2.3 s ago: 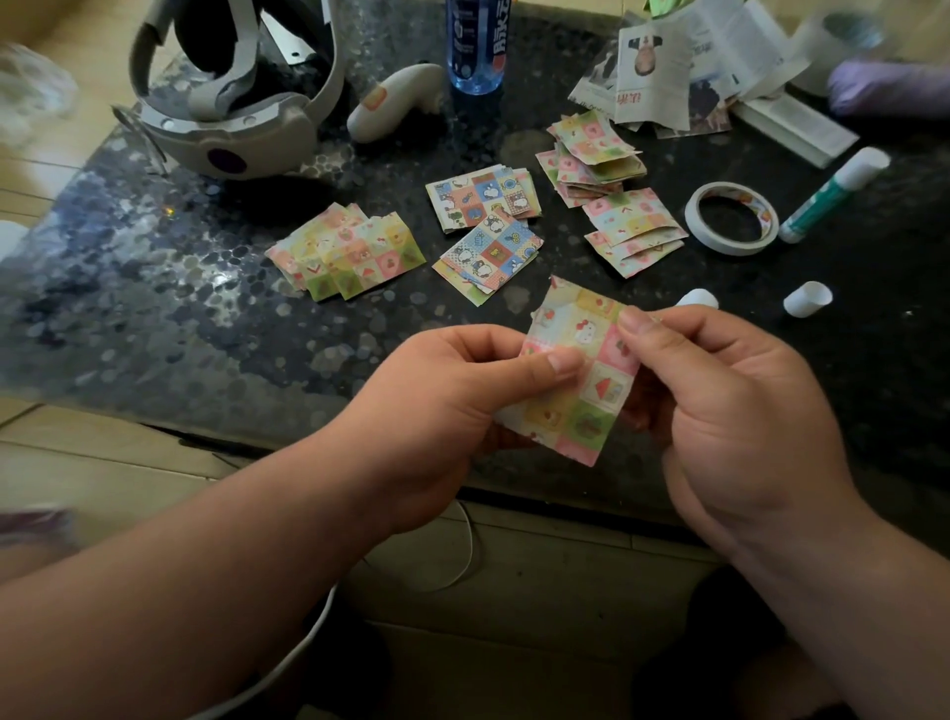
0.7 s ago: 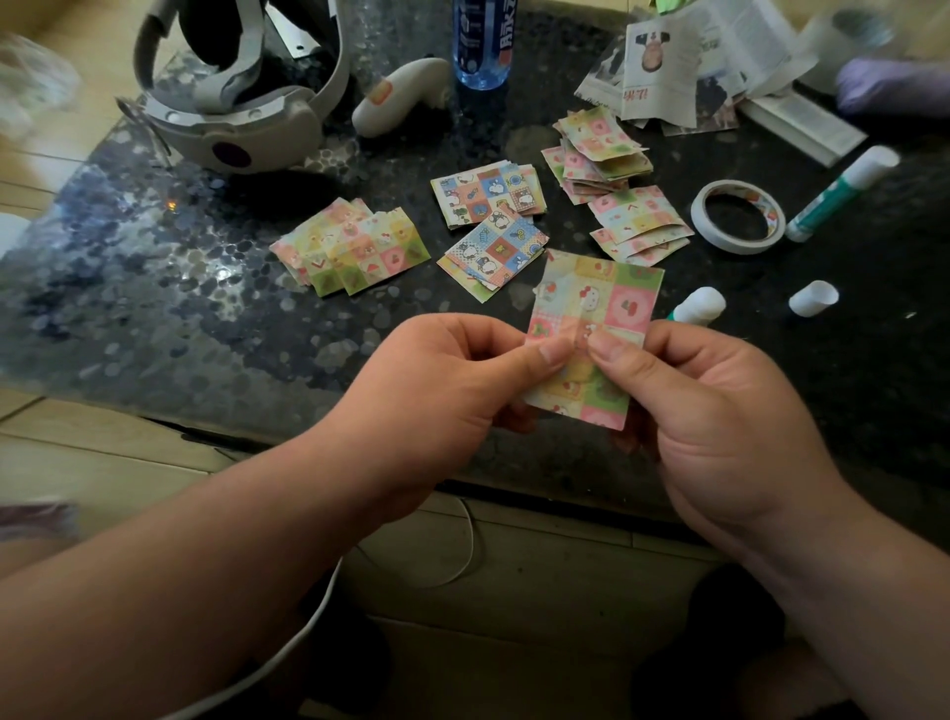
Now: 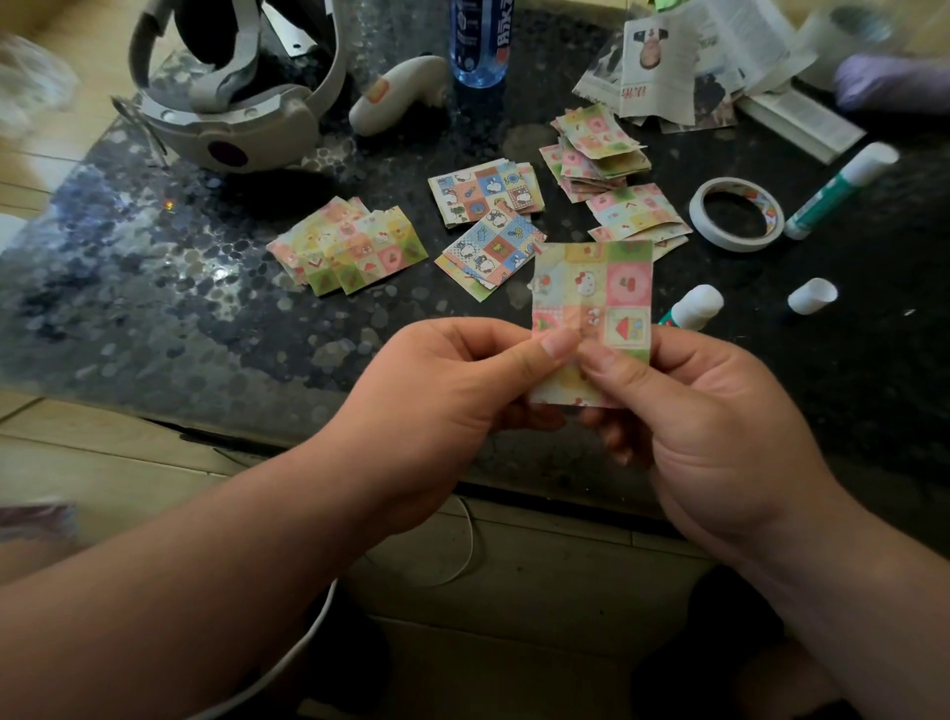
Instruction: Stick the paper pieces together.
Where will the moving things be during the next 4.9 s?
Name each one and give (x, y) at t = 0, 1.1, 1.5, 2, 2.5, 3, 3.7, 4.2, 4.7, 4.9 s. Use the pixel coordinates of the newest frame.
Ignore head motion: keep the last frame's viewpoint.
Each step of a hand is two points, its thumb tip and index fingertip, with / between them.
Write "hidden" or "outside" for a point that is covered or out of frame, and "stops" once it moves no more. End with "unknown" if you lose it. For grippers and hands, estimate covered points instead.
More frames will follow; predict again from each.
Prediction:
pink and green patterned paper piece: (591, 324) (557, 349) (554, 341) (562, 364) (547, 379) (541, 380) (526, 376) (530, 415) (527, 409) (528, 404)
left hand: (569, 351)/(576, 377) (561, 383)/(557, 385) (560, 363)/(557, 361) (549, 343)/(518, 364) (521, 321)/(527, 345) (519, 323)/(524, 340) (518, 321)/(497, 339) (586, 536)/(548, 404) (576, 537)/(543, 393) (572, 537)/(536, 393)
right hand: (593, 346)/(557, 352) (577, 394)/(550, 403) (548, 404)/(528, 416) (576, 432)/(579, 445) (568, 439)/(572, 451) (590, 362)/(575, 387) (564, 369)/(570, 404) (566, 415)/(583, 455) (553, 516)/(521, 393) (551, 516)/(523, 388)

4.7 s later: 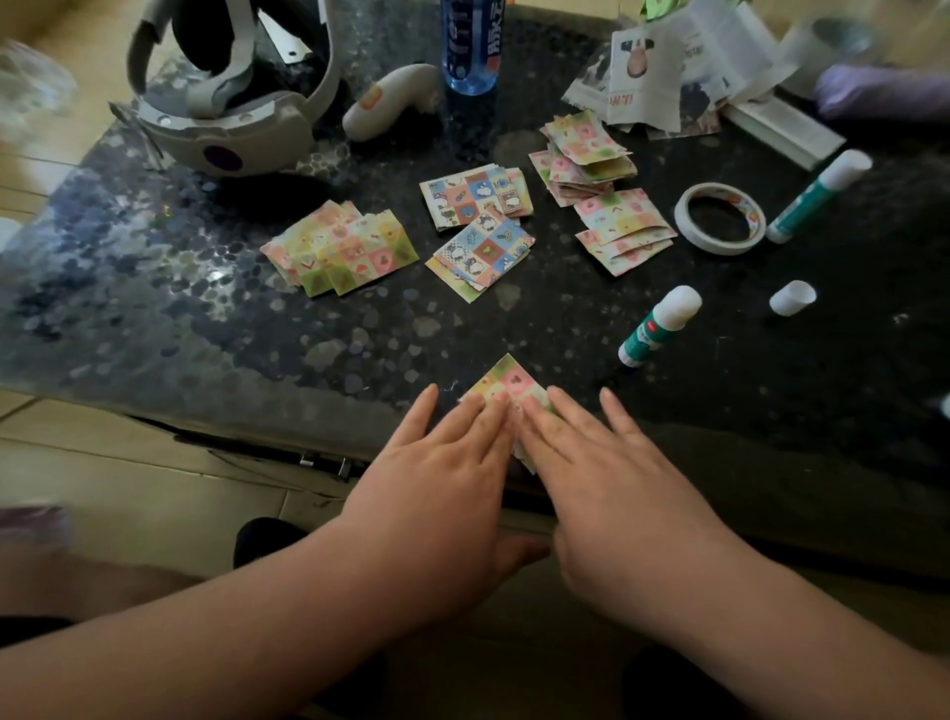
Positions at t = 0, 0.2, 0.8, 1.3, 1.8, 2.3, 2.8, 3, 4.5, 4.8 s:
left hand: (560, 530)/(530, 391) (556, 530)/(523, 391) (554, 495)/(534, 351) (517, 550)/(517, 366) (479, 558)/(505, 404) (521, 496)/(523, 366) (517, 533)/(516, 388) (514, 578)/(518, 414) (520, 400)/(503, 327) (496, 404)/(490, 341)
right hand: (539, 511)/(508, 391) (536, 510)/(510, 386) (512, 470)/(517, 351) (513, 501)/(514, 364) (585, 541)/(564, 405) (532, 484)/(522, 357) (532, 483)/(518, 361) (531, 487)/(519, 364) (532, 432)/(554, 379) (496, 447)/(546, 398)

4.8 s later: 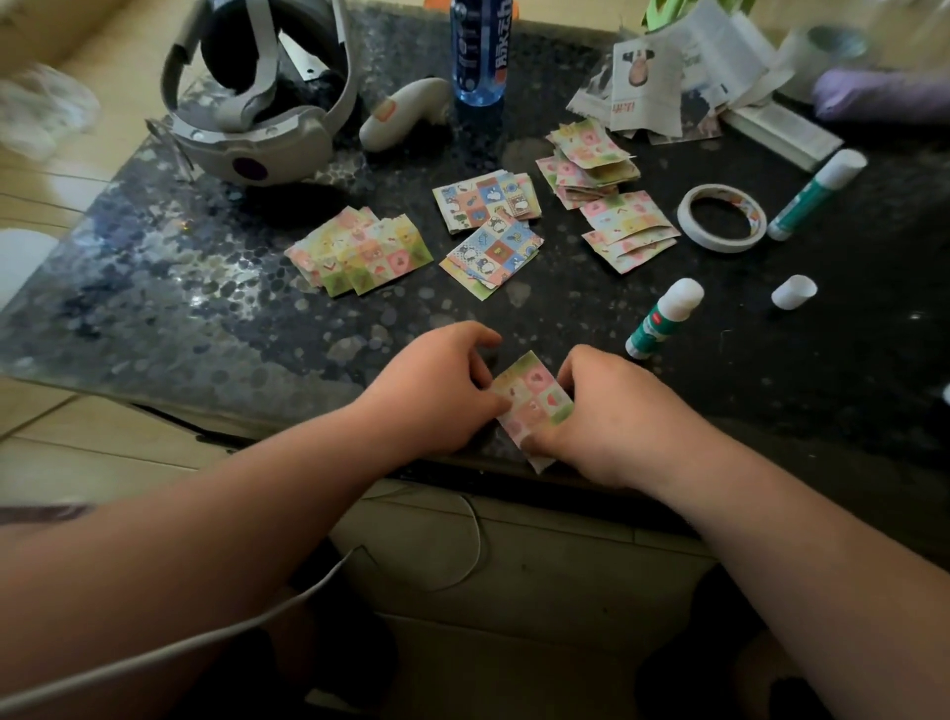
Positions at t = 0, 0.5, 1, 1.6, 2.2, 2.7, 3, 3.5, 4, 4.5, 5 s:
pink and green patterned paper piece: (533, 408) (555, 374) (543, 365) (552, 377) (550, 365) (568, 350) (560, 354) (552, 340) (543, 341) (552, 324) (564, 283)
left hand: (510, 394)/(503, 335) (490, 340)/(519, 341) (548, 356)/(533, 340) (545, 369)/(548, 377) (529, 330)/(530, 338) (494, 293)/(513, 307) (545, 359)/(539, 376) (544, 378)/(548, 383) (553, 366)/(537, 391) (521, 321)/(522, 360) (529, 294)/(522, 312)
right hand: (510, 434)/(557, 388) (579, 380)/(575, 389) (609, 390)/(577, 338) (571, 344)/(565, 353) (571, 348)/(556, 355) (592, 327)/(594, 364) (584, 332)/(583, 362) (574, 354)/(576, 387) (567, 364)/(561, 382) (573, 354)/(585, 394) (597, 314)/(606, 357)

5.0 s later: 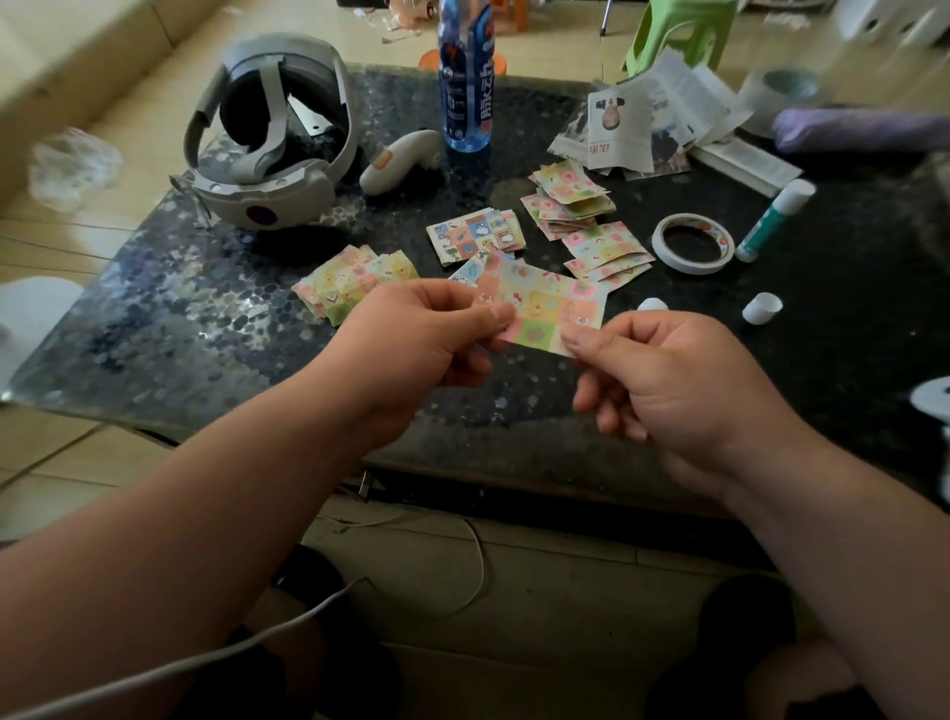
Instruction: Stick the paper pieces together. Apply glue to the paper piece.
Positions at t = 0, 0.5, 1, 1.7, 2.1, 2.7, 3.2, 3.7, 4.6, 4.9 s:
pink and green patterned paper piece: (540, 306) (616, 229) (685, 185) (596, 239) stops
blue patterned paper piece with white back: (475, 272) (475, 272) (475, 272) (492, 273) (496, 274) (496, 276) (487, 214) (463, 217) (464, 335) (493, 347)
blue patterned paper piece with white back: hidden hidden hidden hidden hidden hidden (500, 218) (466, 229) (573, 168) (557, 81)
left hand: (507, 315)/(501, 331) (605, 253)/(604, 277) (473, 184)/(458, 243) (490, 288)/(461, 248) (490, 288)/(468, 247) (480, 282)/(468, 245) (478, 237)/(476, 257) (452, 250)/(463, 265) (455, 281)/(450, 247) (467, 297)/(483, 279)
right hand: (567, 331)/(576, 369) (689, 234)/(692, 265) (729, 188)/(743, 186) (669, 215)/(672, 230) (668, 212)/(674, 227) (655, 193)/(656, 206) (561, 228)/(569, 260) (516, 299)/(519, 324) (573, 301)/(572, 316) (571, 271)/(577, 268)

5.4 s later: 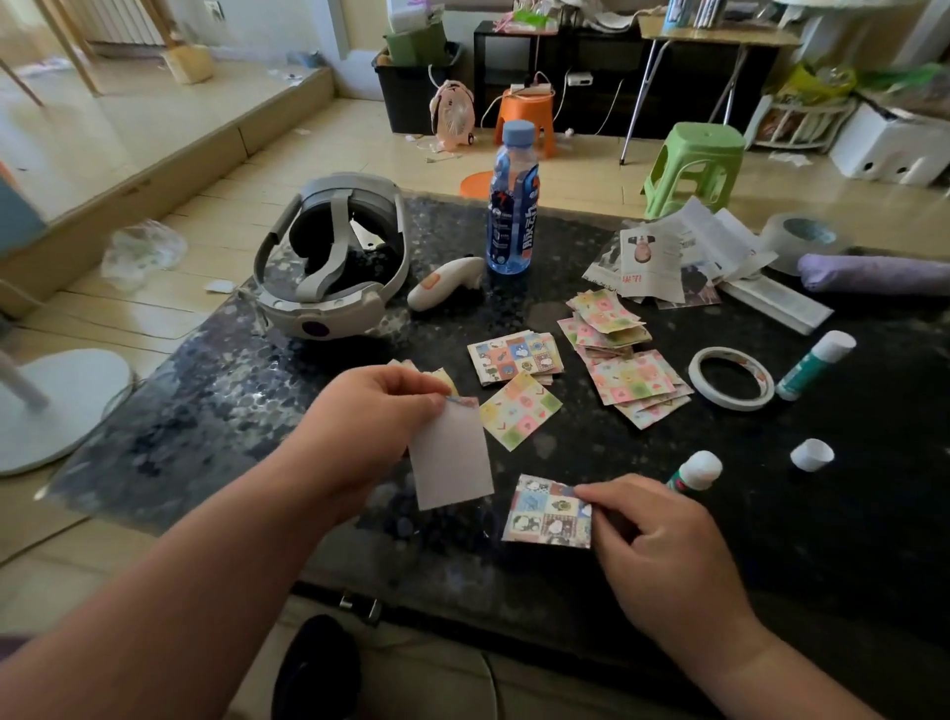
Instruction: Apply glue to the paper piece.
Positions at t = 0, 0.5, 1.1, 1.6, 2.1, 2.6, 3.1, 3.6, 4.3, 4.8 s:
blue patterned paper piece with white back: (450, 453) (476, 461) (599, 531) (613, 544) (623, 555) (601, 570) (603, 575) (598, 563) (594, 552) (580, 554)
blue patterned paper piece with white back: (549, 512) (550, 547) stops
left hand: (442, 402)/(456, 403) (465, 408)/(472, 405) (568, 476)/(580, 454) (594, 471)/(590, 476) (598, 482)/(592, 491) (587, 489)/(583, 495) (586, 489)/(586, 498) (593, 482)/(591, 487) (582, 475)/(570, 484) (571, 499)/(557, 498)
right hand: (585, 510)/(566, 498) (568, 510)/(592, 492) (594, 471)/(585, 470) (585, 465)/(587, 467) (622, 469)/(595, 471) (612, 486)/(586, 493) (608, 497)/(603, 495) (613, 487)/(600, 486) (619, 490)/(618, 482) (607, 510)/(621, 512)

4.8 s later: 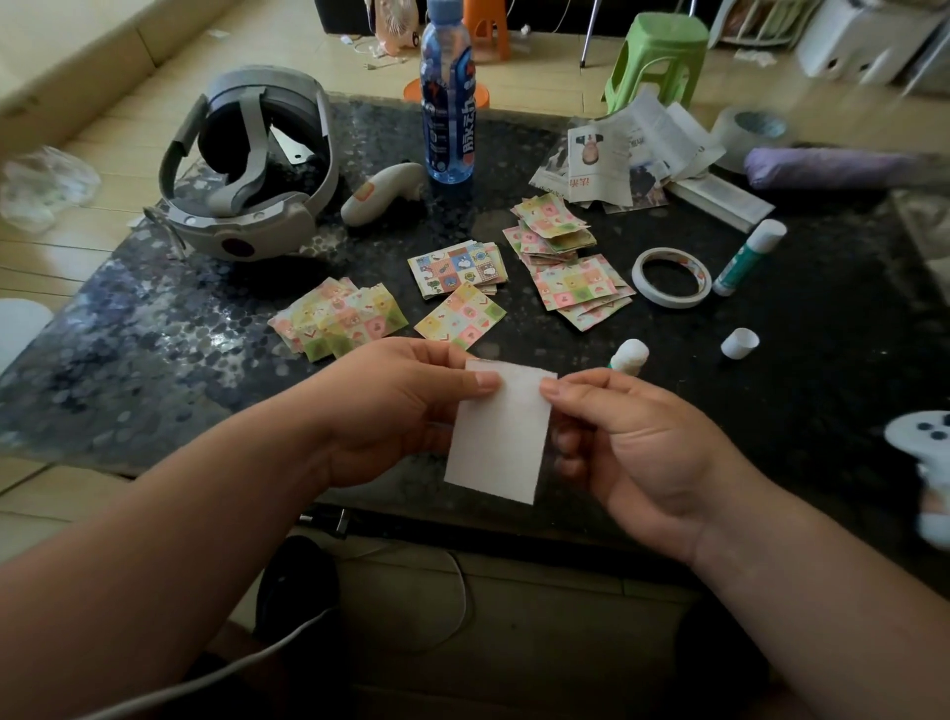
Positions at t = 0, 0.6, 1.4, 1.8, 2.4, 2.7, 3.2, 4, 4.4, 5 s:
blue patterned paper piece with white back: (502, 432) (543, 467) (562, 442) (562, 442) (562, 442) (562, 442) (561, 439) stops
uncapped green and white glue stick: (625, 362) (620, 377) (595, 367) (593, 382) (589, 383) (648, 342) (636, 382) (582, 393) (592, 390) (579, 389)
left hand: (497, 386)/(486, 388) (549, 421)/(542, 397) (595, 353)/(592, 374) (602, 349)/(589, 377) (589, 373)/(593, 361) (591, 353)/(574, 358) (614, 538)/(583, 433) (602, 542)/(592, 443) (600, 544)/(592, 443) (592, 522)/(592, 439)
right hand: (532, 393)/(545, 394) (591, 406)/(612, 353) (566, 404)/(589, 407) (563, 421)/(579, 423) (566, 428)/(561, 414) (628, 364)/(609, 347) (611, 377)/(615, 375) (562, 393)/(567, 393) (571, 389)/(584, 396) (560, 389)/(570, 391)

